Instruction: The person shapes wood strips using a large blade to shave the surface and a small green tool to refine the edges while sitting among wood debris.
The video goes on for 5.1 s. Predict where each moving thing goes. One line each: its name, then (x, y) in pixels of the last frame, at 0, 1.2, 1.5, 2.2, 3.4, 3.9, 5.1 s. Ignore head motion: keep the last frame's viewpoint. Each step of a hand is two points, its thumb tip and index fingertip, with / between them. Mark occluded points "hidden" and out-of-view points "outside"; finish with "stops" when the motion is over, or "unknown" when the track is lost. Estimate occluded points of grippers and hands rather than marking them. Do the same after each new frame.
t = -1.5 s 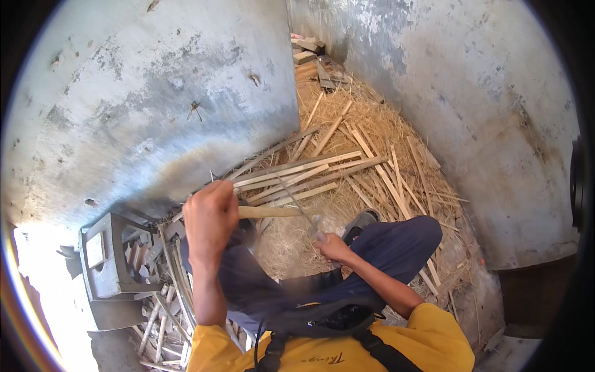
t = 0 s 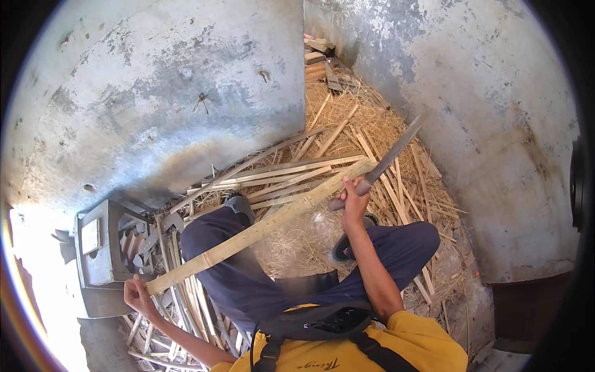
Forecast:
long steel machete: (385, 163) (291, 178) (303, 166) (282, 185) (280, 196) (298, 178) (392, 131)
long flat bamboo strip: (263, 227) (281, 221) (281, 230) (280, 221) (280, 227) (280, 235) (78, 170)
left hand: (136, 276)/(140, 288) (278, 239)/(266, 233) (281, 241)/(269, 239) (277, 240)/(266, 240) (285, 242)/(265, 241) (284, 242)/(268, 242) (36, 162)/(45, 168)
right hand: (346, 177)/(354, 185) (327, 217)/(332, 205) (337, 206)/(340, 197) (333, 212)/(335, 201) (333, 221)/(335, 211) (340, 214)/(343, 202) (376, 174)/(381, 181)

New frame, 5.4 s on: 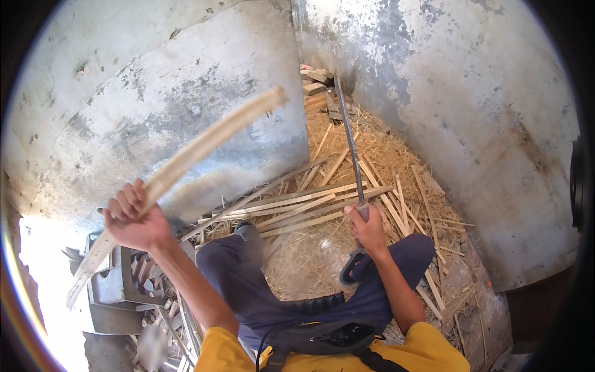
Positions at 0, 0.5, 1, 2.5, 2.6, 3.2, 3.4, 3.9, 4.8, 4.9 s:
long steel machete: (354, 158) (403, 137) (399, 136) (319, 178) (312, 182) (289, 202) (298, 190) (299, 193) (333, 158) (294, 192)
long flat bamboo strip: (163, 179) (260, 219) (288, 237) (281, 262) (283, 260) (283, 261) (283, 261) (283, 261) (270, 258) (280, 259)
left hand: (110, 206)/(123, 221) (191, 232)/(202, 245) (298, 271)/(284, 240) (290, 263)/(281, 262) (291, 263)/(284, 263) (294, 260)/(288, 264) (294, 262)/(287, 269) (293, 262)/(286, 268) (284, 258)/(271, 252) (292, 259)/(278, 264)
right hand: (347, 208)/(348, 215) (365, 165)/(367, 180) (366, 162)/(370, 177) (363, 215)/(366, 205) (358, 219)/(362, 209) (351, 224)/(353, 213) (348, 227)/(351, 216) (351, 220)/(354, 209) (366, 206)/(371, 200) (353, 221)/(356, 215)

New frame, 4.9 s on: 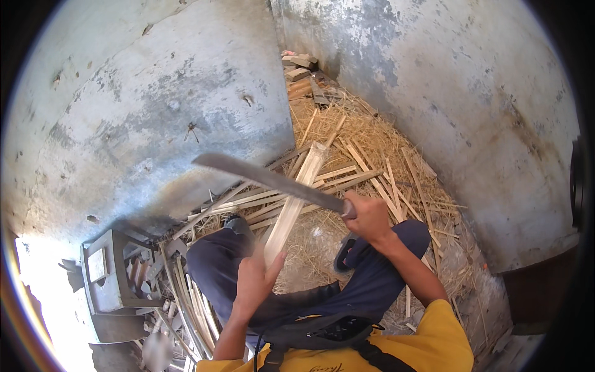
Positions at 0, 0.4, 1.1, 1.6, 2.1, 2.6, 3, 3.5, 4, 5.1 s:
long steel machete: (281, 183) (272, 212) (300, 166) (316, 172) (308, 214) (296, 194) (306, 210) (309, 214) (311, 141) (288, 148)
long flat bamboo strip: (271, 254) (275, 259) (266, 260) (236, 246) (227, 237) (230, 250) (235, 248) (232, 246) (243, 226) (256, 214)
left hand: (283, 254)/(269, 259) (286, 262)/(268, 262) (277, 262)/(262, 264) (257, 237)/(245, 227) (274, 213)/(265, 209) (278, 217)/(269, 215) (279, 217)/(273, 216) (277, 213)/(268, 212) (277, 185)/(259, 187) (274, 198)/(268, 195)
right hand: (344, 210)/(347, 204) (343, 211)/(343, 202) (349, 203)/(349, 191) (322, 207)/(328, 210) (317, 221)/(315, 235) (309, 215)/(309, 226) (315, 221)/(316, 235) (317, 222)/(319, 236) (325, 178)/(330, 182) (321, 175)/(335, 172)

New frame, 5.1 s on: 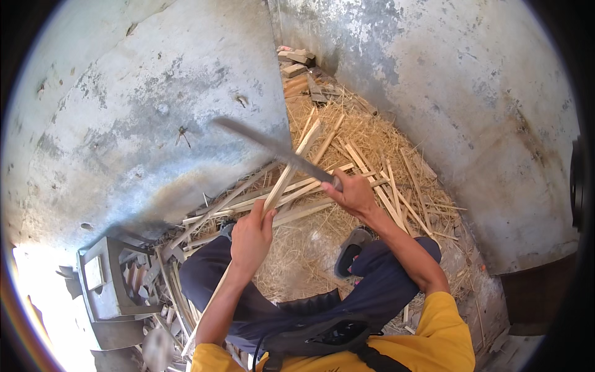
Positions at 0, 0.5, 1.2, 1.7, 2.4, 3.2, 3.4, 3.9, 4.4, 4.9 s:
long steel machete: (286, 154) (345, 114) (270, 168) (293, 135) (314, 135) (259, 178) (276, 149) (309, 110) (281, 131) (311, 120)
long flat bamboo strip: (254, 229) (249, 242) (255, 245) (252, 246) (255, 250) (264, 251) (261, 252) (259, 263) (253, 256) (253, 263)
left hand: (273, 211)/(266, 208) (256, 234)/(248, 232) (269, 236)/(266, 232) (265, 238)/(257, 235) (259, 242)/(262, 248) (270, 245)/(263, 245) (269, 247)/(263, 248) (268, 258)/(263, 260) (251, 248)/(265, 263) (253, 259)/(265, 273)
right hand: (323, 185)/(336, 180) (355, 148)/(364, 163) (320, 194)/(333, 186) (331, 183)/(339, 179) (339, 164)/(346, 175) (324, 198)/(331, 187) (322, 196)/(332, 187) (336, 162)/(345, 171) (330, 187)/(338, 184) (339, 158)/(348, 167)

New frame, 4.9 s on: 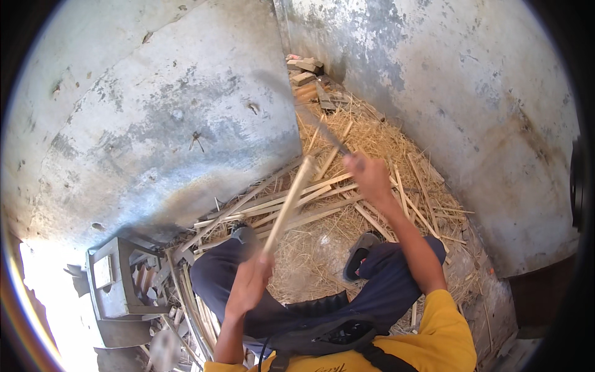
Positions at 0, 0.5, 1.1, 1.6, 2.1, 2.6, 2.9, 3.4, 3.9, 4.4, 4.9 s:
long steel machete: (318, 126) (284, 155) (272, 172) (285, 168) (336, 129) (295, 139) (265, 194) (277, 175) (307, 141) (309, 131) (266, 187)
long flat bamboo strip: (262, 260) (261, 257) (255, 258) (256, 261) (225, 266) (241, 261) (249, 257) (248, 259) (239, 267) (251, 271) (259, 269)
left hand: (263, 256)/(274, 271) (257, 246)/(269, 264) (261, 261)/(253, 254) (259, 265)/(254, 253) (230, 266)/(224, 256) (253, 259)/(245, 250) (258, 261)/(254, 249) (253, 261)/(247, 250) (244, 271)/(242, 259) (266, 283)/(258, 274) (267, 272)/(267, 262)
right hand: (345, 161)/(353, 170) (336, 192)/(347, 188) (316, 208)/(333, 196) (317, 204)/(334, 198) (358, 160)/(371, 180) (336, 186)/(339, 186) (317, 215)/(332, 202) (320, 205)/(336, 197) (339, 177)/(351, 182) (342, 177)/(342, 192) (321, 213)/(334, 199)

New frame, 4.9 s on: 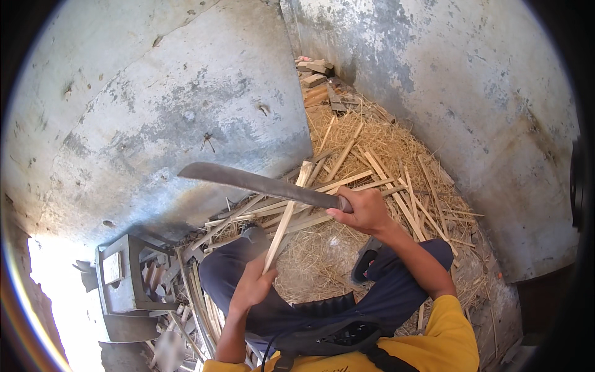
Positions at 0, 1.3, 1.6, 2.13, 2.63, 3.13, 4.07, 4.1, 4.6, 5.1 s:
long steel machete: (274, 187) (330, 121) (337, 156) (342, 220) (339, 246) (327, 255) (344, 263) (345, 261) (339, 257) (341, 264)
long flat bamboo strip: (266, 268) (256, 258) (251, 259) (250, 252) (242, 265) (242, 267) (244, 264) (244, 263) (239, 267) (237, 266)
left hand: (274, 271)/(274, 261) (270, 250)/(256, 247) (293, 238)/(274, 226) (304, 242)/(297, 236) (297, 254)/(296, 254) (300, 254)/(296, 254) stops
right hand: (328, 213)/(341, 199) (361, 170)/(362, 184) (349, 193)/(353, 210) (341, 241)/(345, 250) (341, 257)/(347, 269) (333, 265)/(343, 274) (349, 267)/(354, 281) stops

